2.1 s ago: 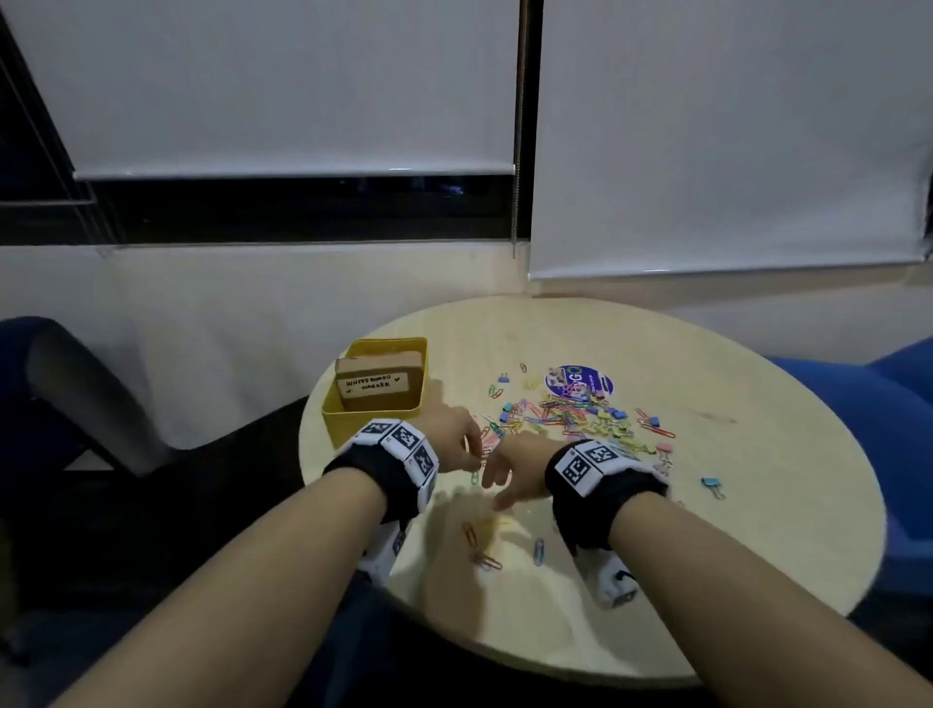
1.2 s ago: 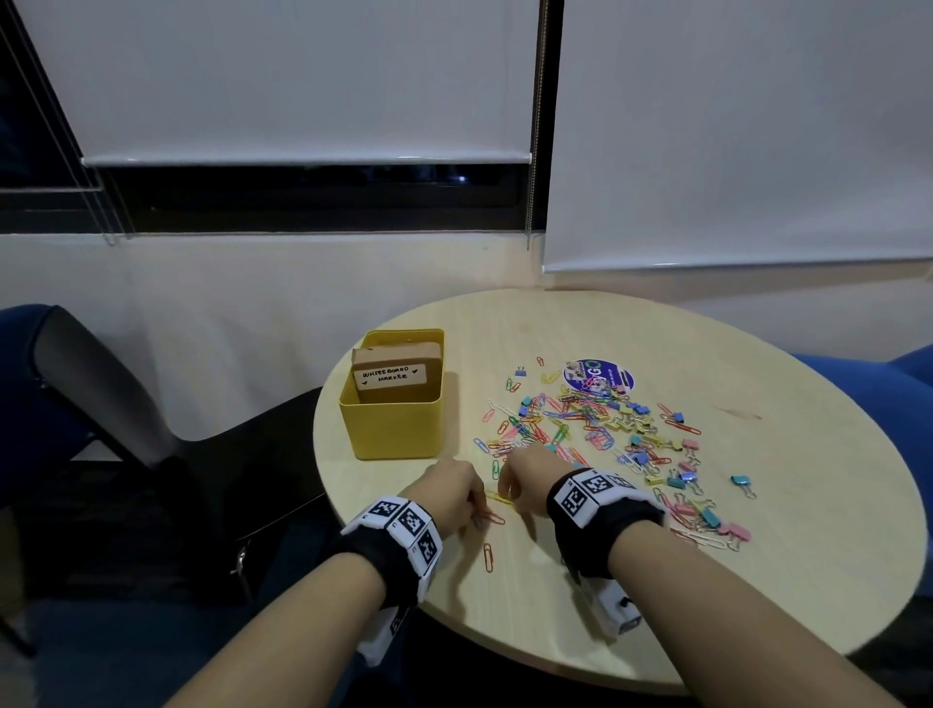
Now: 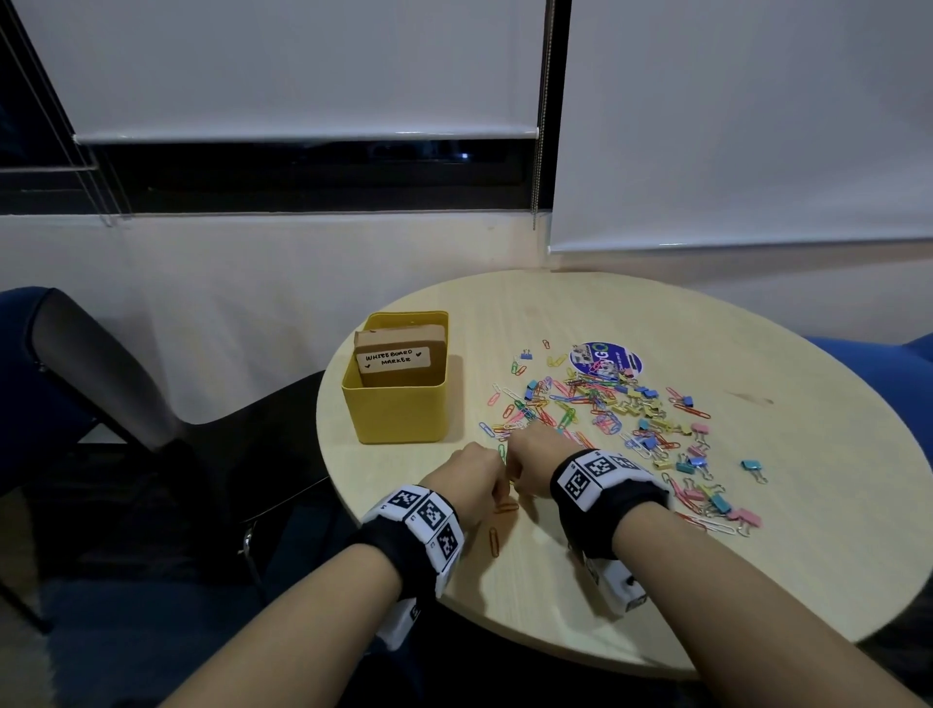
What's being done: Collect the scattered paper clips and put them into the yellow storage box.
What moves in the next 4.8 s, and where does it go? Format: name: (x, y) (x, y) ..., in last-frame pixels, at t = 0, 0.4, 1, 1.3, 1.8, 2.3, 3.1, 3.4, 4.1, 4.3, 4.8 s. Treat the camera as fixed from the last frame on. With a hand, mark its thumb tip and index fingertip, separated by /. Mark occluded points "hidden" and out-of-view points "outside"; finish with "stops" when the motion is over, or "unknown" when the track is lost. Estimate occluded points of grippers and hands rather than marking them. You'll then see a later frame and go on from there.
left hand: (485, 490)/(504, 496) (485, 492)/(502, 495) (498, 501)/(490, 500) (435, 389)/(435, 388) (399, 359)/(403, 355) (399, 396)/(396, 392) (392, 361)/(419, 340) (397, 356)/(420, 334) (491, 546)/(496, 532) (500, 499)/(501, 496) (499, 448)/(504, 445)
right hand: (525, 473)/(528, 481) (522, 477)/(503, 465) (513, 481)/(505, 479) (479, 383)/(456, 387) (431, 352)/(413, 347) (429, 398)/(418, 384) (431, 399)/(443, 362) (432, 382)/(442, 356) (521, 444)/(515, 446) (531, 441)/(525, 446) (532, 449)/(525, 440)

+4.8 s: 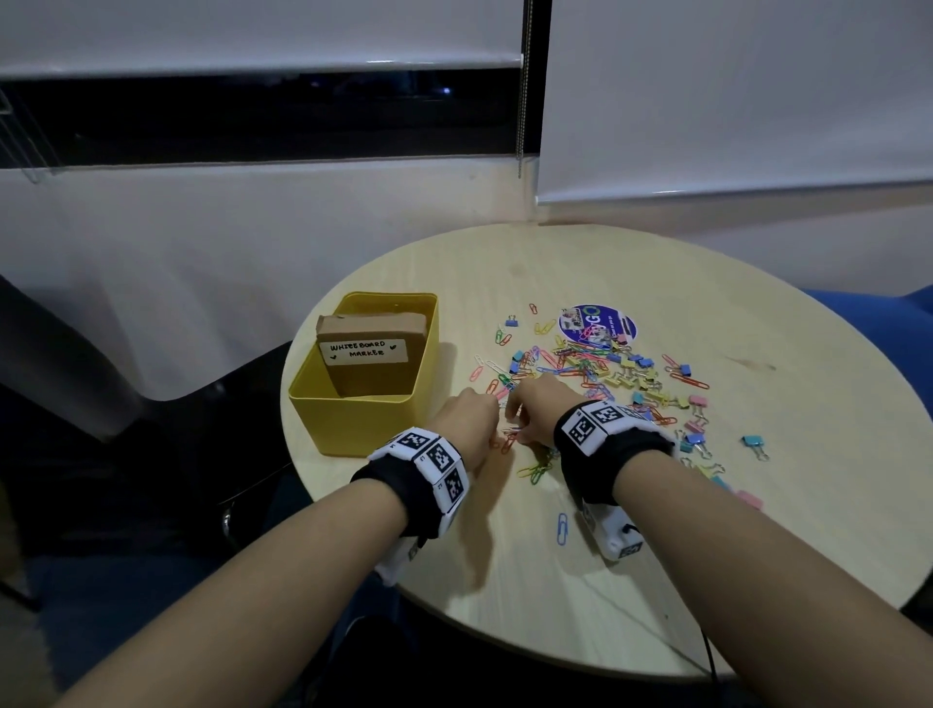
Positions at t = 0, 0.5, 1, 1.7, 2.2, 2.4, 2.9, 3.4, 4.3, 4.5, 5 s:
bunch of green and yellow paper clips: (536, 470) (536, 470) (536, 470) (536, 470) (536, 470) (536, 470) (536, 470) (529, 460) (515, 464) (512, 464) (512, 406)
left hand: (482, 431)/(487, 427) (489, 440)/(489, 430) (479, 435)/(480, 426) (356, 332)/(364, 320) (439, 356)/(452, 356) (479, 411)/(494, 409) (504, 468)/(521, 463) (510, 453)/(517, 453) (488, 458)/(502, 461) (490, 461)/(507, 461) (502, 398)/(509, 394)
right hand: (518, 430)/(511, 420) (518, 434)/(518, 429) (506, 414)/(505, 410) (393, 333)/(383, 305) (510, 356)/(468, 341) (542, 405)/(518, 404) (534, 450)/(533, 440) (529, 448)/(534, 447) (531, 456)/(518, 448) (525, 462)/(521, 457) (518, 415)/(518, 416)

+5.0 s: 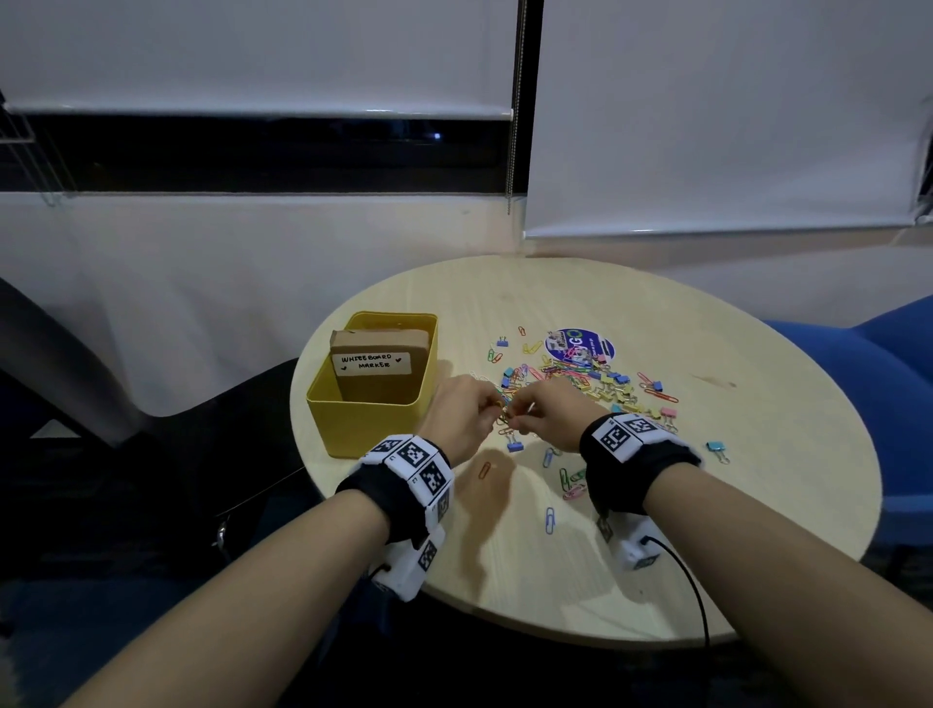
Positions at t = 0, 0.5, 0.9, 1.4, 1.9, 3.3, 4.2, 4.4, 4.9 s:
bunch of green and yellow paper clips: (506, 410) (402, 343) hidden hidden hidden hidden hidden hidden hidden
left hand: (497, 402)/(503, 400) (389, 335)/(400, 330) (372, 353)/(387, 350) (482, 452)/(488, 441) (470, 447)/(474, 448) (471, 450)/(484, 450) (478, 447)/(475, 438) (483, 448)/(476, 437) (488, 451)/(479, 450)
right hand: (511, 419)/(510, 420) (416, 347)/(409, 342) (426, 353)/(403, 335) (501, 415)/(482, 415) (505, 431)/(492, 434) (514, 421)/(503, 422) (516, 430)/(505, 424) (517, 431)/(505, 423) (517, 432)/(514, 431)

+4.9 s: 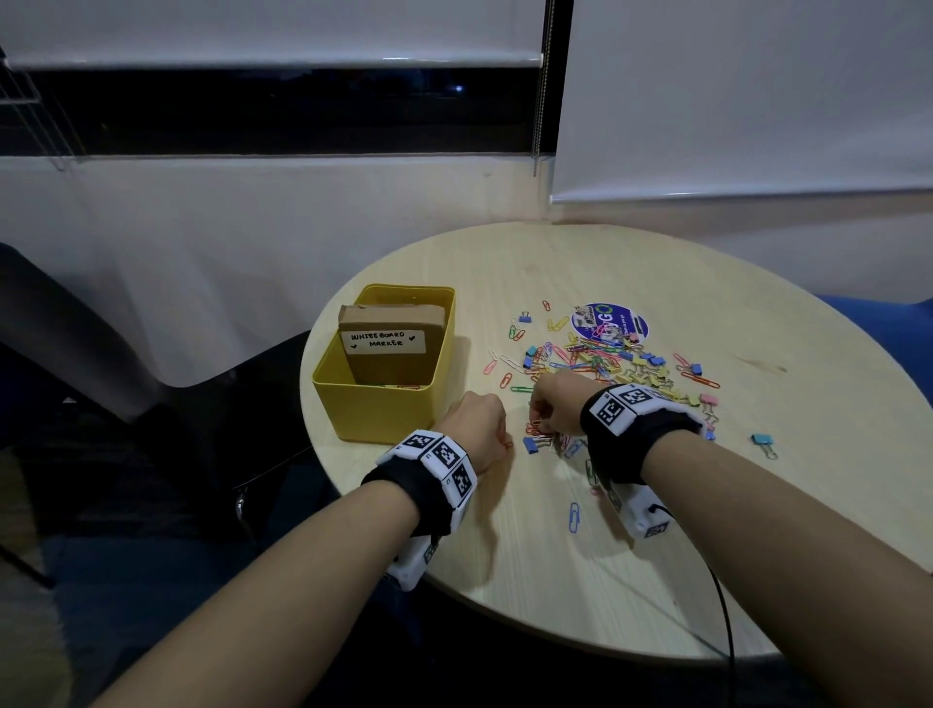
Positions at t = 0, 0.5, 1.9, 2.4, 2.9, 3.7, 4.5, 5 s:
left hand: (507, 438)/(498, 437) (495, 442)/(494, 433) (368, 328)/(383, 320) (510, 368)/(519, 370) (536, 437)/(539, 423) (539, 445)/(526, 438) (529, 430)/(523, 432) (550, 454)/(546, 450)
right hand: (540, 418)/(536, 416) (543, 410)/(534, 405) (402, 345)/(396, 323) (548, 386)/(537, 380) (569, 447)/(561, 429) (562, 449)/(561, 440) (577, 436)/(581, 438) (577, 451)/(571, 437)

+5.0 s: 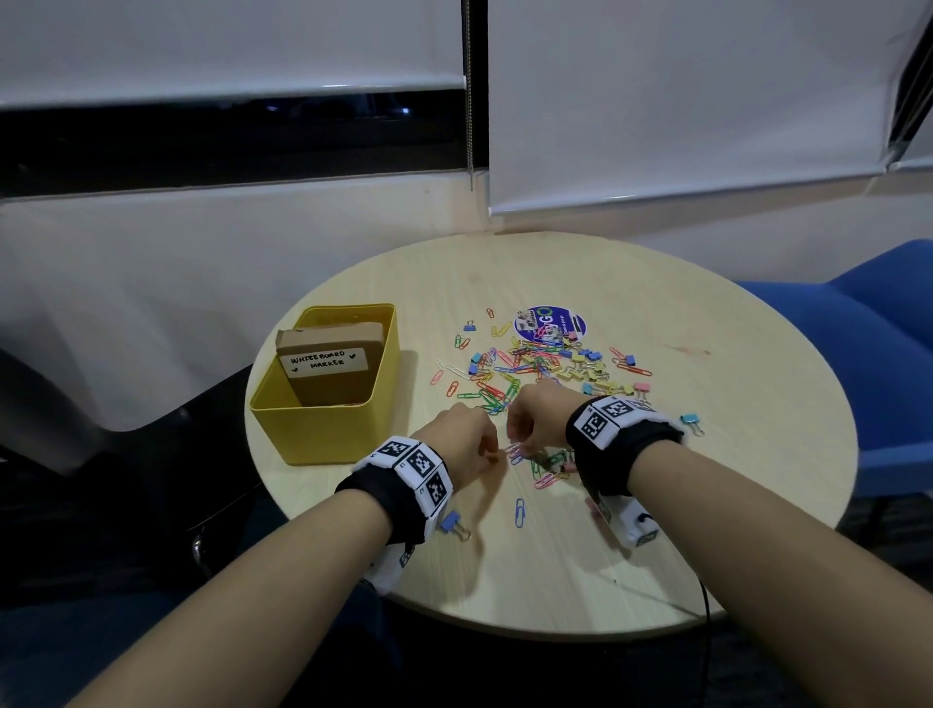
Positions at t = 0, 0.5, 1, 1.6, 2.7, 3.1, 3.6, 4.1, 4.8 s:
left hand: (495, 455)/(492, 451) (483, 463)/(481, 451) (479, 453)/(477, 452) (449, 434)/(458, 431) (413, 382)/(423, 377) (308, 353)/(319, 342) (426, 377)/(438, 380) (523, 455)/(516, 456) (514, 451)/(510, 445)
right hand: (520, 449)/(515, 436) (519, 455)/(523, 450) (523, 445)/(520, 453) (486, 440)/(486, 439) (427, 364)/(426, 362) (343, 355)/(333, 330) (474, 399)/(464, 391) (560, 455)/(555, 446) (558, 458)/(557, 454)

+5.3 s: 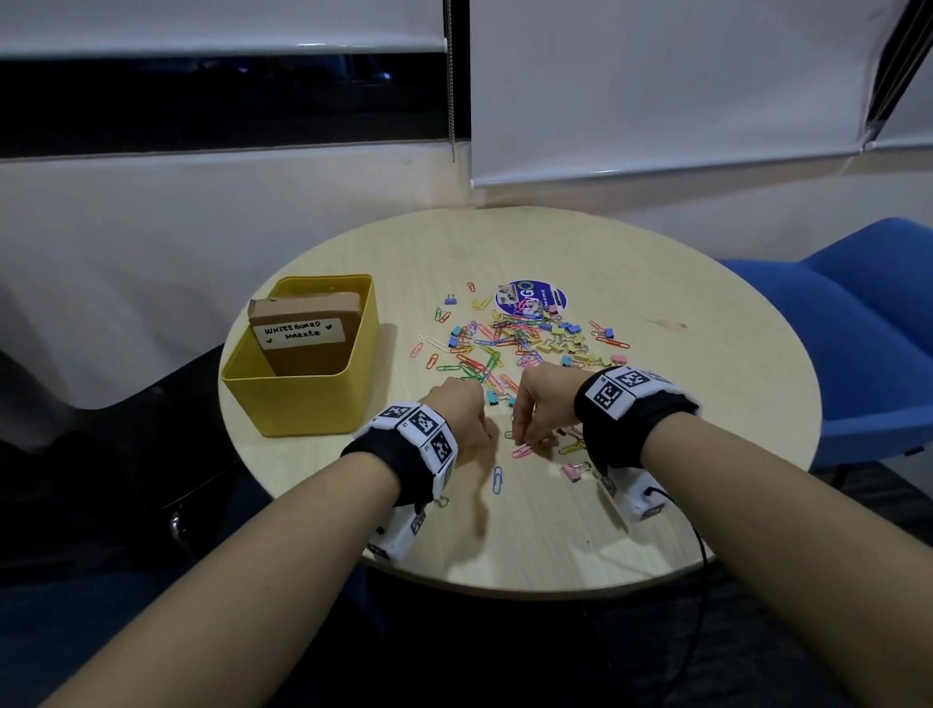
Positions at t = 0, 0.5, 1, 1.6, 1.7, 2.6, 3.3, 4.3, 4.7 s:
left hand: (487, 434)/(475, 425) (485, 438)/(475, 425) (488, 442)/(478, 429) (475, 435)/(472, 427) (475, 435)/(473, 426) (443, 401)/(444, 399) (286, 324)/(279, 320) (473, 399)/(472, 394) (499, 425)/(503, 433)
right hand: (527, 440)/(517, 441) (518, 444)/(518, 439) (511, 440)/(497, 416) (507, 421)/(501, 418) (512, 423)/(501, 417) (468, 371)/(471, 388) (313, 327)/(306, 317) (528, 402)/(517, 393) (542, 446)/(528, 431)

